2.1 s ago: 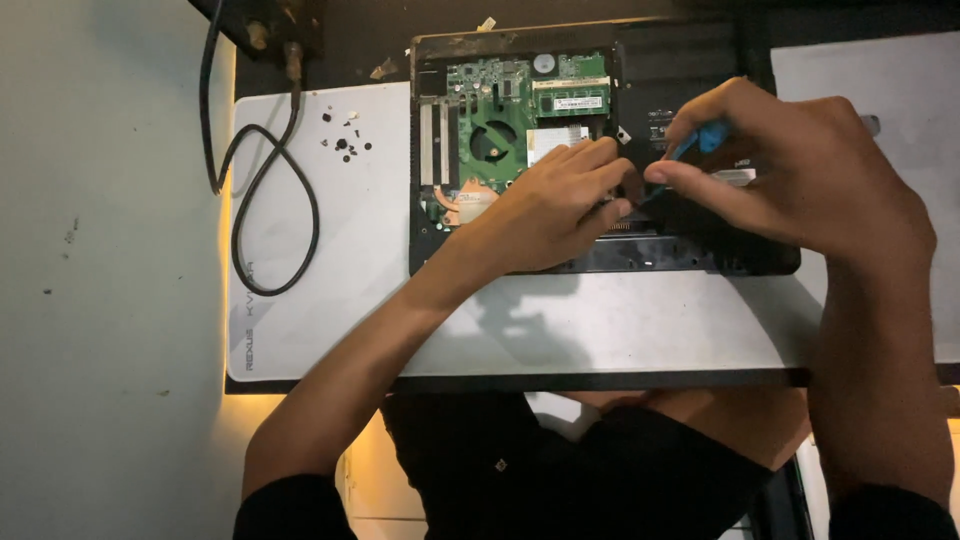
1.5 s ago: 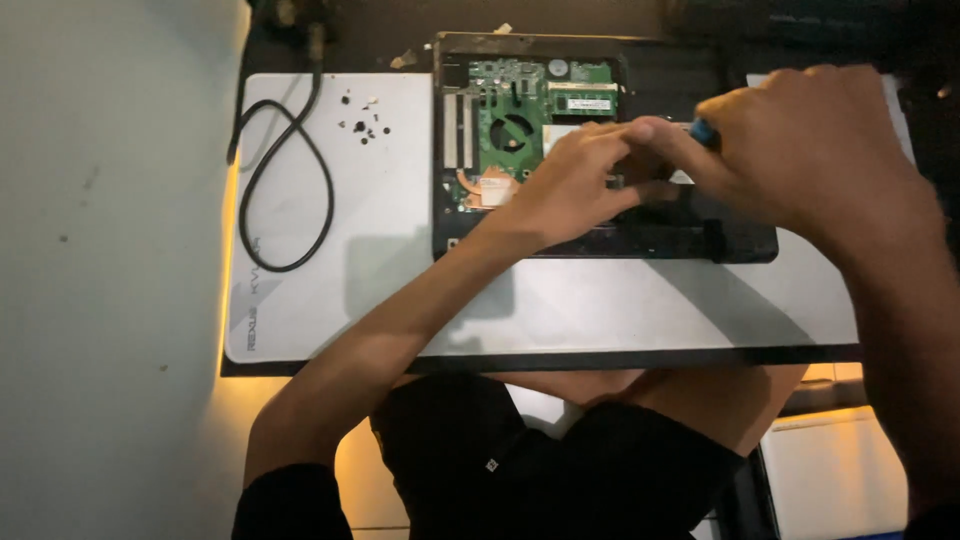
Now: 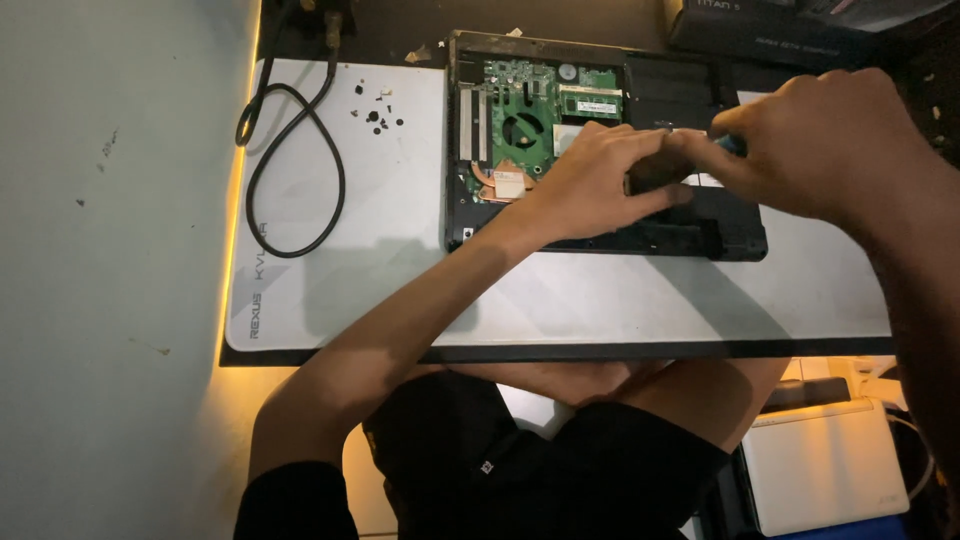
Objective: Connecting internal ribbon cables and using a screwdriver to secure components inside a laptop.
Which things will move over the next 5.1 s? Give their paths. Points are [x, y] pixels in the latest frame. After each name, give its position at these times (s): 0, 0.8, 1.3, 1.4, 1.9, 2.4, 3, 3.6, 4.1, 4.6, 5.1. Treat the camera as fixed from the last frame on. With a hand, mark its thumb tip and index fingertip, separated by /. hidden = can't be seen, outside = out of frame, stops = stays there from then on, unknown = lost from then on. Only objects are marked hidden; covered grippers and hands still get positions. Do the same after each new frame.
blue and black screwdriver: [726, 144] [701, 151] [711, 149] [713, 135] [728, 79] [714, 94] [716, 97] [706, 104] [695, 104] [692, 85] [685, 78]
left hand: [689, 194]/[683, 172] [635, 139]/[653, 138] [592, 185]/[598, 184] [590, 183]/[598, 186] [602, 179]/[596, 182] [608, 175]/[604, 165] [578, 151]/[586, 160] [607, 170]/[595, 169] [621, 179]/[610, 173] [614, 162]/[606, 169] [596, 147]/[596, 150]
right hand: [684, 158]/[740, 139] [680, 165]/[699, 144] [682, 168]/[702, 146] [686, 154]/[691, 148] [714, 72]/[716, 71] [697, 92]/[697, 88] [701, 94]/[699, 90] [696, 102]/[698, 95] [692, 104]/[686, 103] [700, 94]/[695, 81] [705, 90]/[697, 67]

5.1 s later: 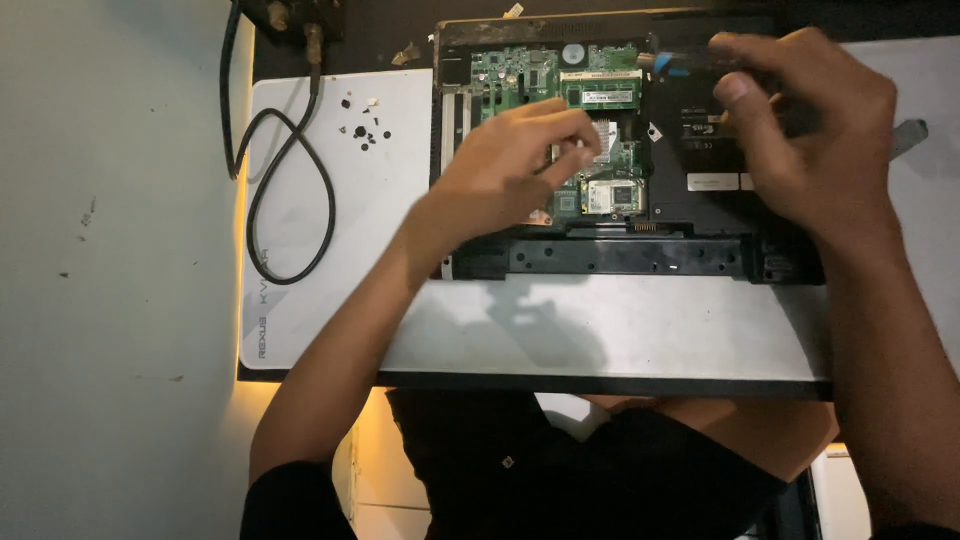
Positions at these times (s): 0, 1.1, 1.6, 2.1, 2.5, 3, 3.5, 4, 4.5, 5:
blue and black screwdriver: [702, 63] [631, 164] [615, 162] [617, 161] [616, 158] [651, 149] [639, 154] [642, 161] [843, 13] [809, 60]
left hand: [592, 156]/[596, 157] [568, 194]/[555, 207] [574, 196]/[551, 219] [551, 191]/[565, 200] [538, 202]/[591, 190] [598, 188]/[596, 170] [592, 183]/[600, 181] [545, 191]/[602, 177] [597, 174]/[606, 177] [642, 163]/[625, 171]
right hand: [729, 78]/[718, 47] [629, 171]/[623, 157] [611, 170]/[617, 160] [612, 174]/[606, 165] [598, 182]/[612, 168] [637, 176]/[635, 167] [644, 169]/[633, 169] [644, 175]/[629, 172] [826, 37]/[793, 25] [786, 73]/[781, 56]

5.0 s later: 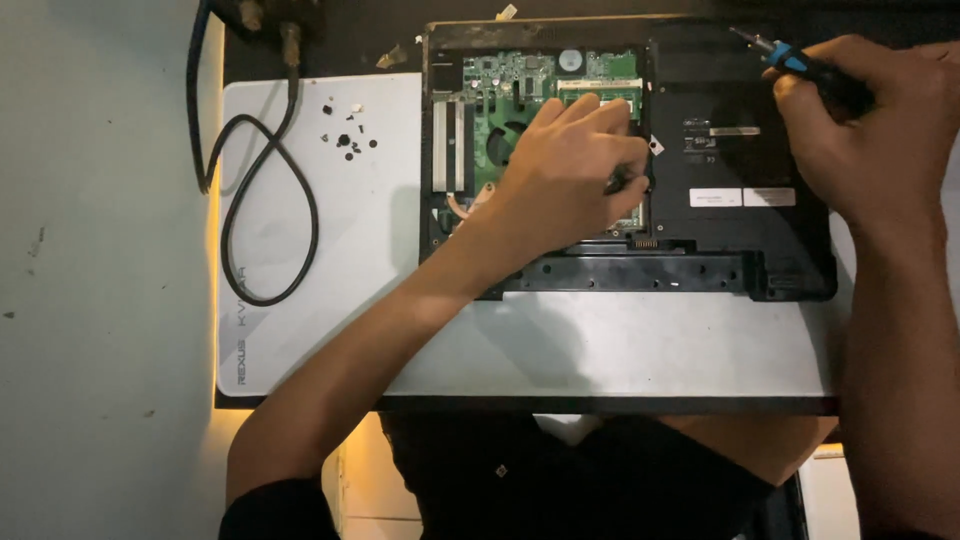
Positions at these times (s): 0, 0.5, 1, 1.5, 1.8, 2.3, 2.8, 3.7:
blue and black screwdriver: [811, 71] [797, 74] [698, 123] [684, 152] [764, 66] [770, 77] [854, 63] hidden
left hand: [642, 175]/[625, 184] [636, 200]/[621, 207] [430, 82]/[445, 89] [382, 98]/[347, 104] [296, 41]/[293, 53] [483, 120]/[452, 121] [484, 120]/[478, 121] [461, 99]/[468, 98]
right hand: [789, 84]/[783, 66] [786, 90]/[774, 83] [684, 141]/[686, 124] [670, 159]/[651, 139] [733, 99]/[753, 52] [750, 81]/[758, 75] [855, 89]/[852, 71] [800, 65]/[810, 71]

